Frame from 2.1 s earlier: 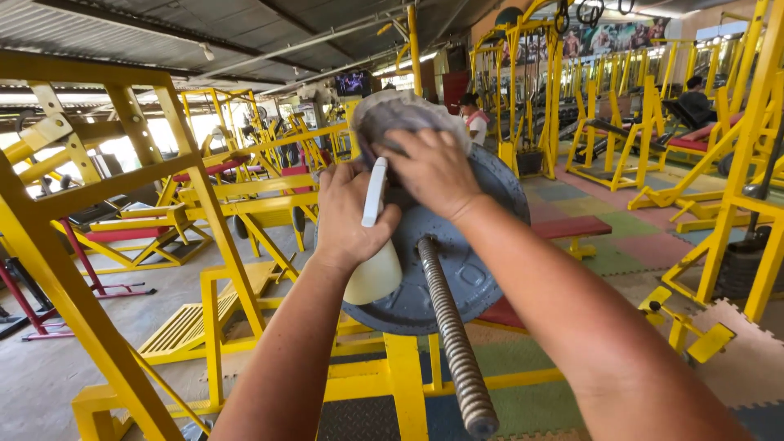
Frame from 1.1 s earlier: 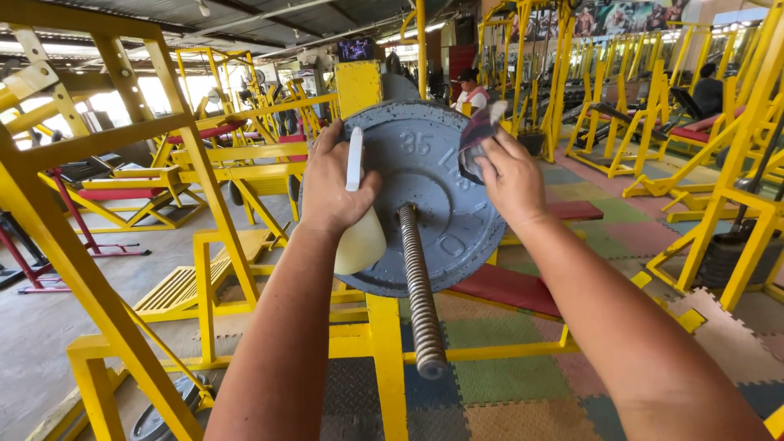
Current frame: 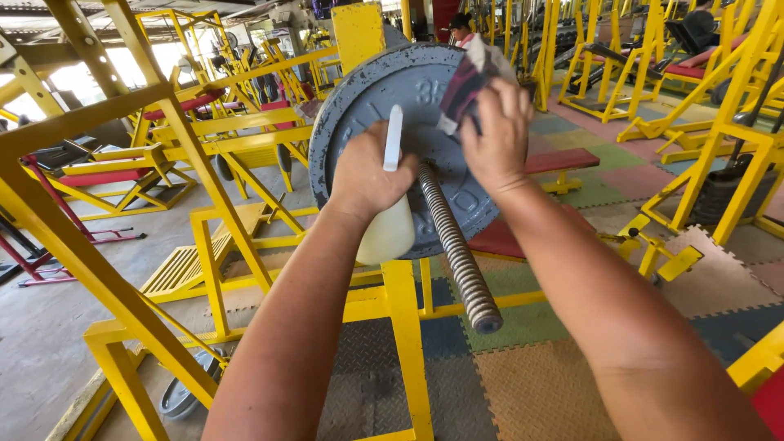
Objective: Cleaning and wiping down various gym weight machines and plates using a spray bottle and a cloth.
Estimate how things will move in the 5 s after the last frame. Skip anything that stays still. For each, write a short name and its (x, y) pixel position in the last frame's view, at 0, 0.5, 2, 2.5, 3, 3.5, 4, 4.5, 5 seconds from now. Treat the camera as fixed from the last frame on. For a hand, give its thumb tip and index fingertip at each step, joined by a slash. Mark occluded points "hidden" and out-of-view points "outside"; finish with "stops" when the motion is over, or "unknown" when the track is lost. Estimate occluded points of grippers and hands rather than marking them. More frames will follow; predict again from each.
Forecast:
white spray bottle: (387, 212) (382, 202) (355, 204) (363, 215) (348, 206) (358, 217) (352, 213) (356, 221) (374, 205)
gray cleaning cloth: (474, 83) (451, 94) (415, 115) (439, 110) (411, 110) (406, 127) (471, 146) (401, 83) (483, 142)
left hand: (410, 158)/(398, 138) (400, 145)/(389, 133) (363, 159)/(348, 129) (356, 165)/(341, 145) (346, 161)/(336, 141) (356, 171)/(350, 149) (353, 168)/(343, 145) (360, 175)/(349, 152) (384, 167)/(369, 138)
right hand: (465, 113)/(474, 93) (425, 124)/(433, 98) (421, 136)/(413, 117) (436, 128)/(431, 108) (416, 121)/(402, 102) (408, 154)/(392, 140) (470, 160)/(466, 145) (412, 85)/(385, 43) (493, 134)/(509, 102)

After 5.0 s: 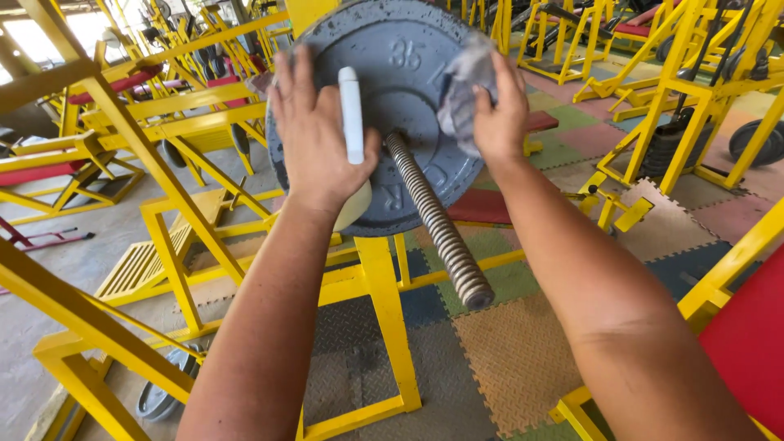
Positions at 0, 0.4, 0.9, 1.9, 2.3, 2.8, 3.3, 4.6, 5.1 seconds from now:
white spray bottle: (353, 172) (327, 182) (292, 217) (298, 227) (299, 244) (308, 248) (355, 268) (371, 274) (339, 276)
gray cleaning cloth: (467, 96) (354, 55) (388, 57) (279, 80) (332, 157) (331, 149) (413, 184) (387, 192) (415, 113)
left hand: (362, 128)/(343, 94) (328, 112)/(314, 87) (288, 159)/(279, 142) (290, 181)/(282, 149) (313, 198)/(313, 163) (332, 208)/(331, 188) (354, 239)/(352, 213) (363, 243)/(353, 214) (345, 238)/(330, 222)
right hand: (477, 85)/(495, 48) (365, 57)/(340, 7) (401, 37)/(398, 22) (297, 117)/(263, 73) (338, 196)/(315, 164) (329, 194)/(314, 155) (422, 210)/(412, 199) (378, 205)/(369, 196) (420, 141)/(408, 135)

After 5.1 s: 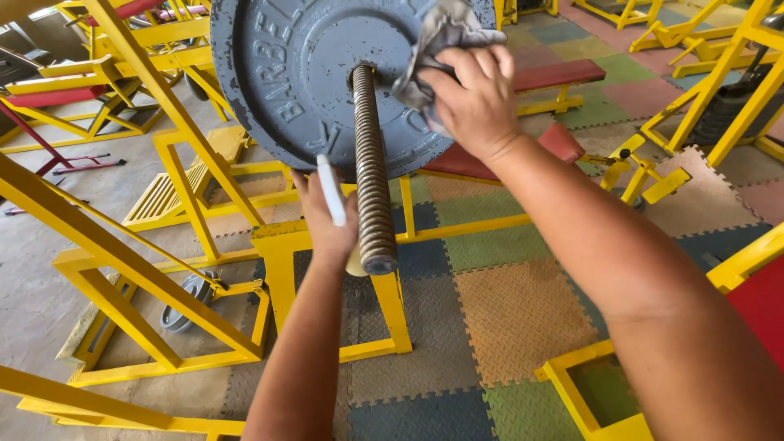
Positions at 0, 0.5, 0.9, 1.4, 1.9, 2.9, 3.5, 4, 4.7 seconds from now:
white spray bottle: (347, 233) (391, 222) (388, 229) (387, 242) (335, 233) (395, 245) (400, 238) (390, 217) (404, 242)
gray cleaning cloth: (439, 55) (402, 88) (408, 81) (420, 83) (278, 93) (428, 139) (457, 87) (452, 52) (437, 31)
left hand: (355, 194)/(339, 176) (402, 190)/(387, 147) (398, 188)/(373, 131) (383, 194)/(367, 157) (345, 192)/(326, 167) (409, 214)/(393, 175) (406, 210)/(395, 171) (394, 206)/(384, 173) (415, 205)/(398, 170)
right hand: (442, 89)/(428, 82) (402, 111)/(369, 102) (392, 104)/(372, 93) (394, 118)/(391, 86) (308, 138)/(280, 94) (422, 157)/(409, 151) (448, 110)/(434, 109) (452, 77)/(438, 75) (467, 51)/(447, 33)

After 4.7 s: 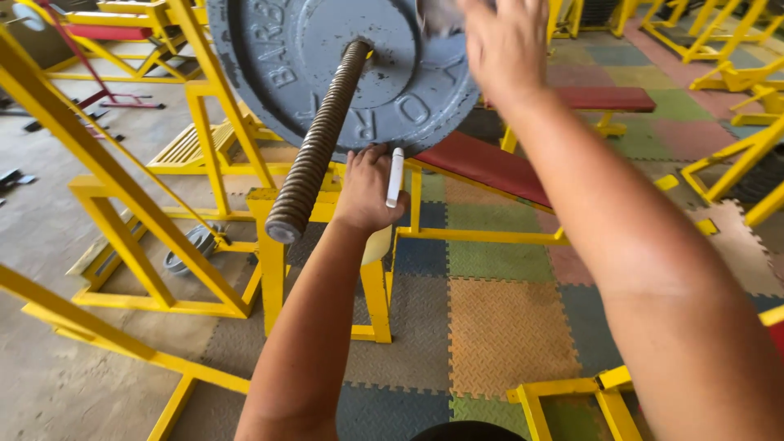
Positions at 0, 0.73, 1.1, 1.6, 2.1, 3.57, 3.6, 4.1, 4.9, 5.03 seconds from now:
white spray bottle: (381, 227) (374, 227) (363, 249) (337, 286) (401, 266) (477, 135) (475, 132) (424, 122) (399, 278) (396, 290)
gray cleaning cloth: (447, 15) (444, 29) (465, 45) (352, 158) (455, 127) (456, 47) (451, 44) (367, 20) (197, 167) (131, 207)
left hand: (399, 193)/(390, 154) (389, 199)/(376, 167) (381, 226)/(375, 189) (358, 238)/(348, 209) (414, 241)/(409, 218) (481, 110)/(476, 83) (479, 107)/(473, 80) (416, 99)/(401, 81) (364, 237)/(324, 218) (363, 252)/(312, 232)
right hand: (476, 41)/(457, 19) (414, 55)/(397, 29) (434, 61)/(421, 24) (346, 186)/(341, 167) (458, 152)/(442, 145) (473, 25)/(463, 17) (468, 21)/(457, 13) (373, 2)/outside (246, 172)/(131, 105) (162, 163)/(18, 105)

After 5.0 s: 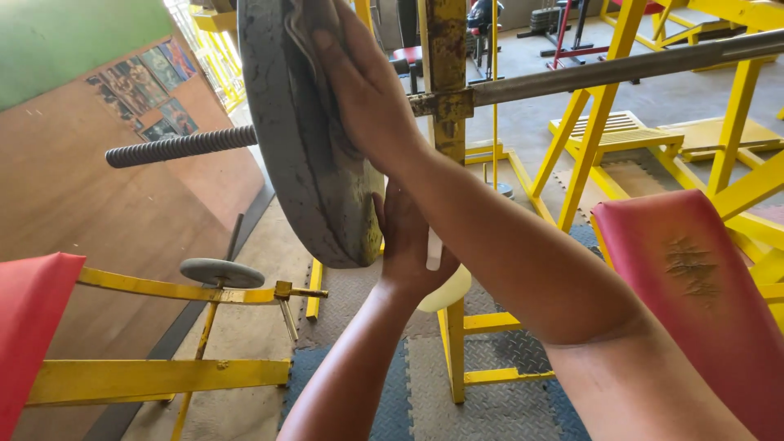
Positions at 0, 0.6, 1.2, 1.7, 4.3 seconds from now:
white spray bottle: (442, 279) (392, 268) (383, 243) (447, 201) (533, 163)
gray cleaning cloth: (314, 55) (200, 46) (342, 85) (463, 95) (611, 88)
left hand: (463, 238)/(433, 177) (402, 232)/(386, 195) (384, 203)/(370, 173) (460, 156)/(448, 117) (554, 126)/(548, 97)
right hand: (323, 41)/(321, 0) (218, 43)/(208, 27) (362, 104)/(347, 59) (466, 96)/(459, 64) (588, 79)/(599, 56)

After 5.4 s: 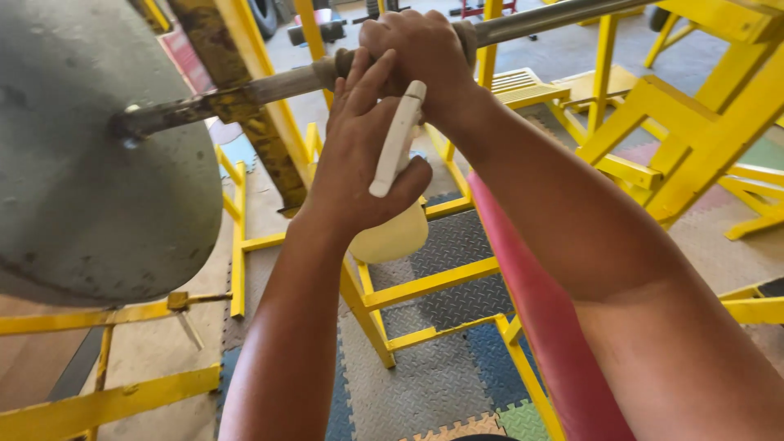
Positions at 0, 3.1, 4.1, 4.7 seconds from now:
white spray bottle: (392, 206) (654, 118) (531, 197) (678, 377)
gray cleaning cloth: (398, 61) hidden hidden outside
left hand: (417, 165)/(418, 106) (649, 122)/(650, 84) (567, 164)/(575, 111) (746, 364)/outside

